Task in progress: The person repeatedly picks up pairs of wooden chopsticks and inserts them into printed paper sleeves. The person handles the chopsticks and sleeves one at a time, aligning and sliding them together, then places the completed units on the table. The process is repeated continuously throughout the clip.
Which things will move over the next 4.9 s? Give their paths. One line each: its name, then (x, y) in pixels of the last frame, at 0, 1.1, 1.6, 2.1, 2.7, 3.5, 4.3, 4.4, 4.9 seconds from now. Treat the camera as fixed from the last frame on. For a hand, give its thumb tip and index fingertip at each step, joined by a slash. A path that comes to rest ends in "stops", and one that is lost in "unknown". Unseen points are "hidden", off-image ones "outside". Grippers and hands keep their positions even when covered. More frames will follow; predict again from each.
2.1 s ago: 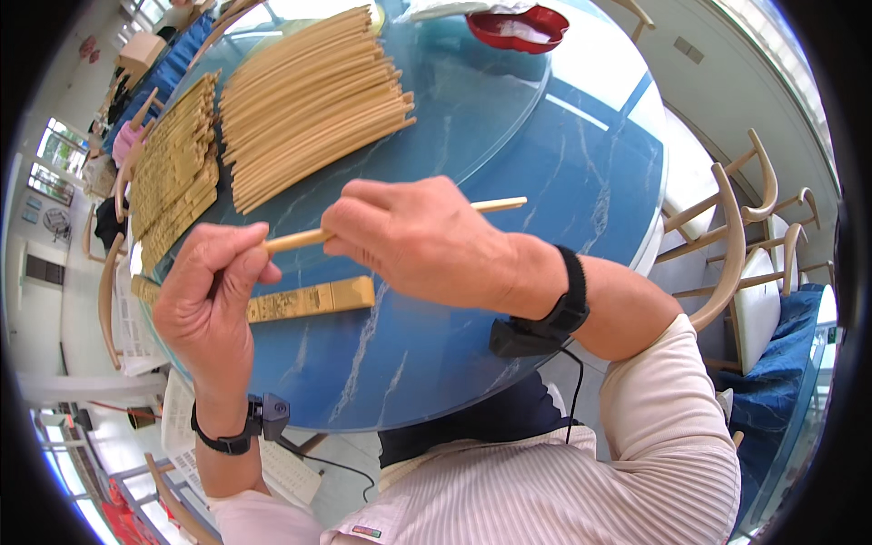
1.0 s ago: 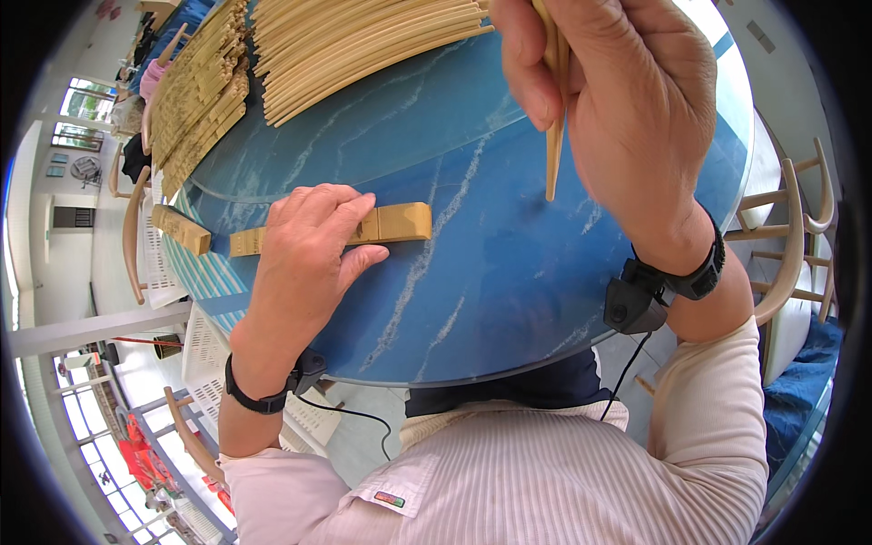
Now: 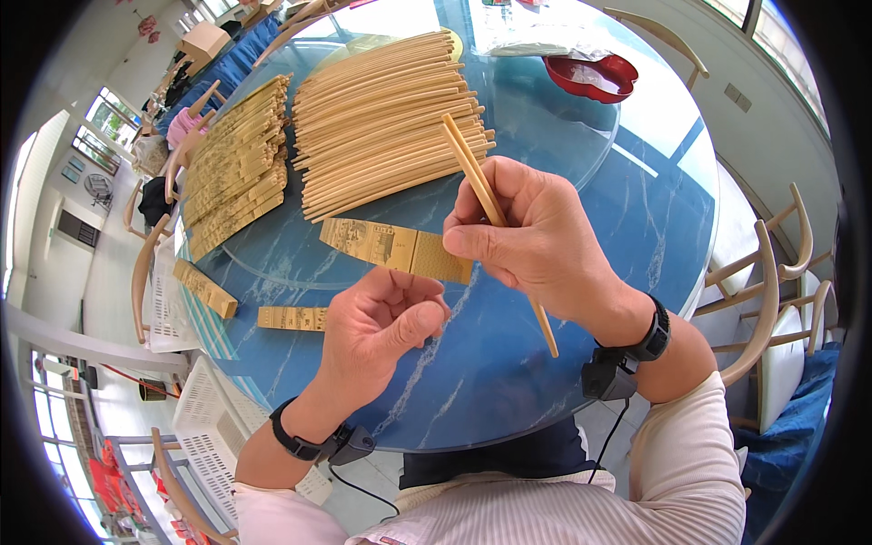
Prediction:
pair of wooden chopsticks: (501, 228) (467, 240) (477, 233) (468, 247) (467, 247) (449, 256) (460, 277) (458, 275) (367, 223)
printed paper sleeve: (384, 245) (291, 249) (285, 255) (291, 254) (290, 254) (296, 244) (306, 241) (307, 248) (220, 213)
left hand: (435, 311)/(432, 286) (337, 269)/(341, 233) (334, 278)/(333, 238) (334, 282)/(325, 232) (340, 282)/(326, 233) (365, 268)/(356, 238) (444, 295)/(448, 273) (427, 279)/(427, 254) (246, 210)/(259, 190)
right hand: (445, 235)/(464, 222) (454, 259)/(458, 237) (454, 250)/(465, 228) (454, 256)/(449, 233) (452, 254)/(450, 235) (433, 278)/(447, 258) (414, 321)/(426, 211) (415, 322)/(426, 204) (449, 259)/(448, 248)

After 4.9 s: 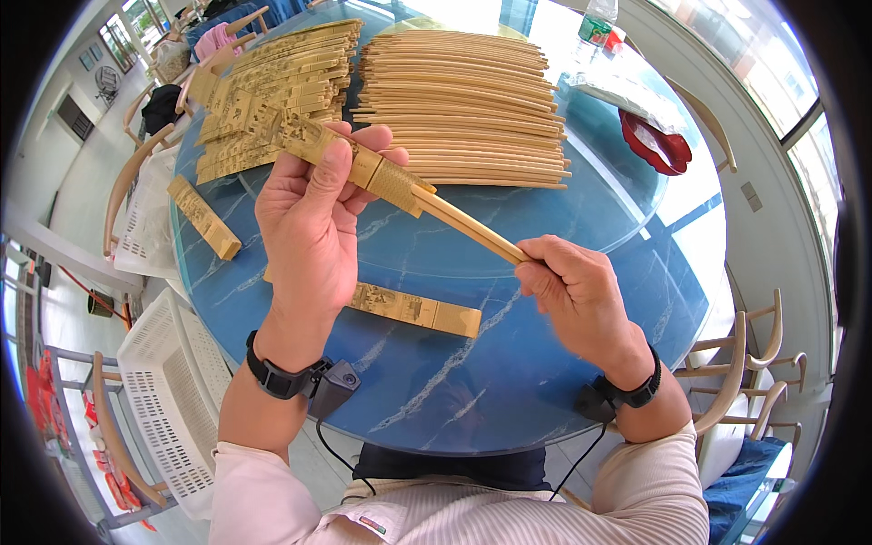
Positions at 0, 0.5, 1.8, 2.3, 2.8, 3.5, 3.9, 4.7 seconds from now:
printed paper sleeve: (297, 136) (325, 136) (390, 165) (401, 160) (360, 147) hidden hidden hidden
left hand: (331, 145)/(352, 129) (388, 164)/(403, 157) (444, 211)/(468, 201) (454, 214)/(473, 205) (472, 218)/(473, 202) (429, 189)/(428, 190) (374, 159)/(373, 161) (375, 213)/(371, 204)
right hand: (518, 272)/(518, 260) (512, 266)/(505, 267) (511, 267)/(497, 259) (508, 273)/(506, 269) (528, 256)/(522, 271) (523, 253)/(521, 268) (522, 246)/(523, 261) (529, 241)/(526, 255)

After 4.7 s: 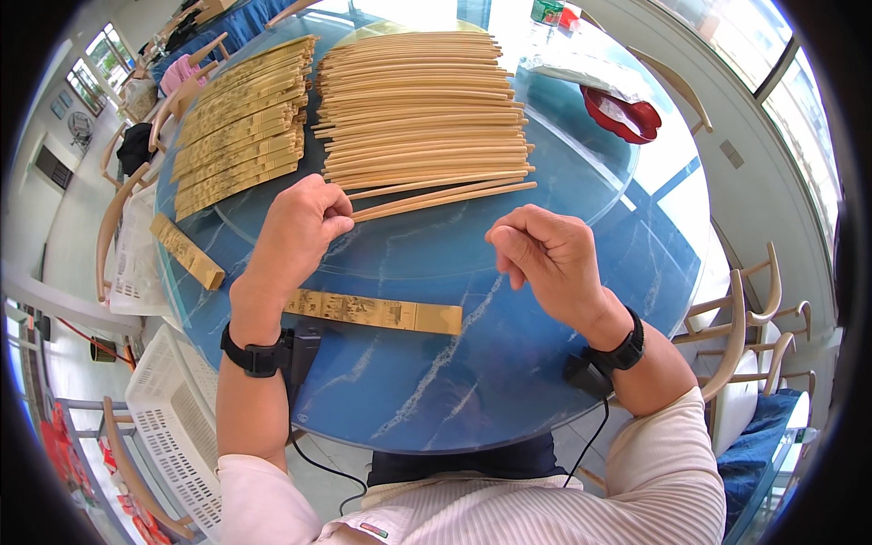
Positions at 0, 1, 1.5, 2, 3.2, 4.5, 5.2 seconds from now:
pair of wooden chopsticks: (436, 200) (469, 237) (507, 224) (517, 221) (549, 220) (514, 247) (506, 253)
printed paper sleeve: (352, 309) (352, 309) (352, 309) (352, 309) (354, 310) (335, 205) (319, 213)
single wooden chopstick: (433, 195) (460, 211) (460, 211) (424, 224) hidden hidden hidden
left hand: (346, 225)/(341, 216) (385, 226)/(379, 220) (392, 225)/(387, 220) (422, 265)/(432, 235) (398, 333)/(416, 294) (369, 231)/(373, 204) (350, 249)/(350, 199)
right hand: (496, 231)/(496, 246) (471, 251)/(486, 240) (489, 228)/(505, 227) (508, 222)/(510, 225) (548, 182)/(516, 199) (511, 248)/(509, 237) (500, 264)/(513, 249)

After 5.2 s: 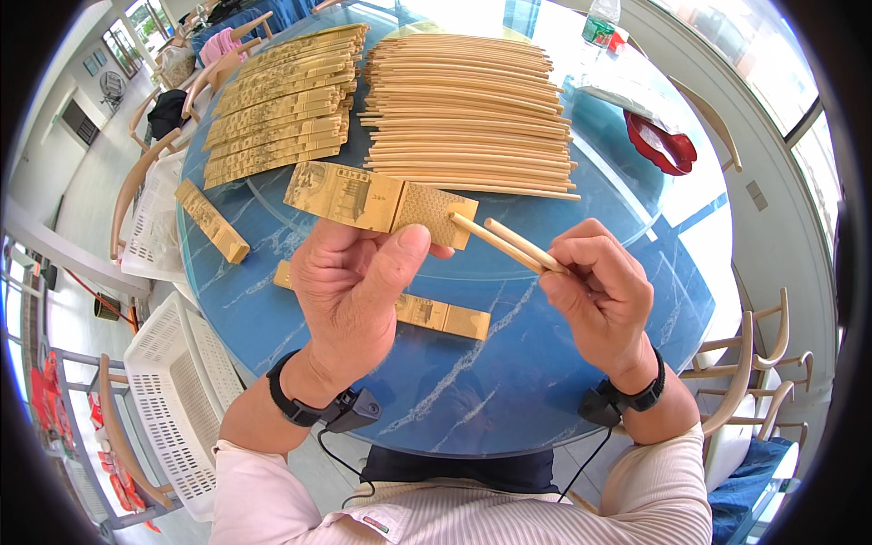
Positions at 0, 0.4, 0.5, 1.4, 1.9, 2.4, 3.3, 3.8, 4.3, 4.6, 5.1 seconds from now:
pair of wooden chopsticks: (548, 264) (536, 267) (523, 263) (518, 275) (523, 280) (436, 223) (386, 242) (442, 282) hidden hidden hidden
printed paper sleeve: (365, 199) (388, 196) (383, 187) (371, 193) (379, 211) (287, 163) (257, 187) (344, 214) (366, 209) (381, 198) (435, 288)
left hand: (402, 238)/(409, 188) (442, 244)/(450, 211) (433, 235)/(432, 200) (505, 288)/(506, 272) (517, 301)/(516, 289) (297, 144)/(332, 128) (213, 148)/(236, 146) (282, 147)/(320, 166) (339, 163)/(386, 197) (416, 231)/(460, 254) (491, 326)/(504, 322)
right hand: (540, 275)/(555, 262) (532, 271)/(536, 259) (528, 272)/(531, 263) (518, 274)/(517, 259) (518, 285)/(518, 242) (515, 273)/(517, 258) (515, 318)/(488, 285) (474, 330)/(476, 293) (470, 320)/(465, 303) (475, 329)/(467, 326) (477, 319)/(475, 326)

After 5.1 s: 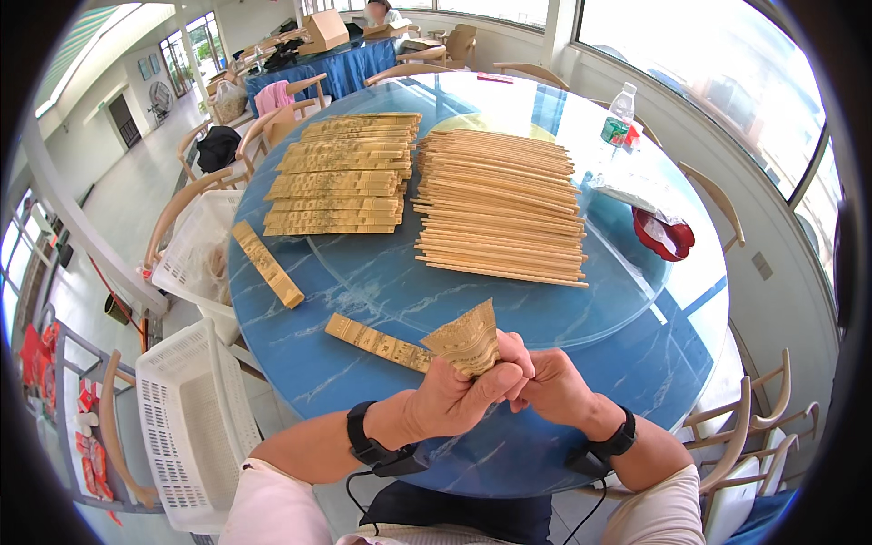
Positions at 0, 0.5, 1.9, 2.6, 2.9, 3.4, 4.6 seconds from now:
printed paper sleeve: (470, 347) (464, 236) hidden hidden hidden hidden hidden
pair of wooden chopsticks: hidden hidden (503, 271) (513, 287) (515, 294) (532, 335) (611, 329)
left hand: (514, 371)/(522, 372) (512, 313)/(503, 292) (424, 260)/(424, 253) (449, 287)/(452, 272) (452, 302)/(450, 287) (454, 327)/(458, 321) (461, 386)/(472, 352)
right hand: (497, 379)/(494, 385) (516, 348)/(511, 339) (517, 351)/(517, 346) (503, 359)/(507, 355) (499, 361)/(504, 356) (510, 345)/(516, 331) (631, 301)/(599, 307)

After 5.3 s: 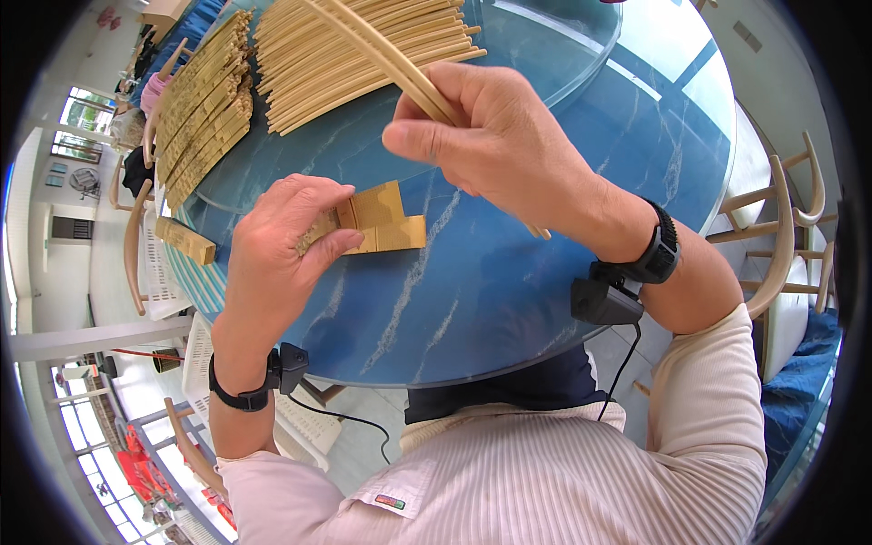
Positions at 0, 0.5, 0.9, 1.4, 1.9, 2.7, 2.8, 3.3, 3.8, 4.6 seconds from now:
pair of wooden chopsticks: (439, 112) (467, 63) (439, 82) (474, 89) (459, 105) (437, 140) (426, 145) (408, 181) (422, 206) (426, 226)
printed paper sleeve: (338, 218) (348, 133) (289, 90) (236, 136) (248, 146) (257, 128) (250, 120) (236, 101) (261, 91) (275, 92)
left hand: (356, 240)/(344, 194) (416, 221)/(409, 208) (287, 94)/(303, 79) (215, 140)/(217, 105) (226, 157)/(224, 106) (279, 142)/(278, 116) (264, 141)/(265, 121) (233, 148)/(246, 150) (239, 158)/(261, 141) (255, 175)/(270, 152)
right hand: (385, 133)/(413, 140) (407, 103)/(432, 93) (438, 64)/(446, 73) (441, 100)/(457, 80) (432, 112)/(436, 95) (405, 173)/(411, 137) (399, 190)/(412, 152) (392, 222)/(407, 254) (400, 278)/(404, 296) (412, 256)/(399, 350)

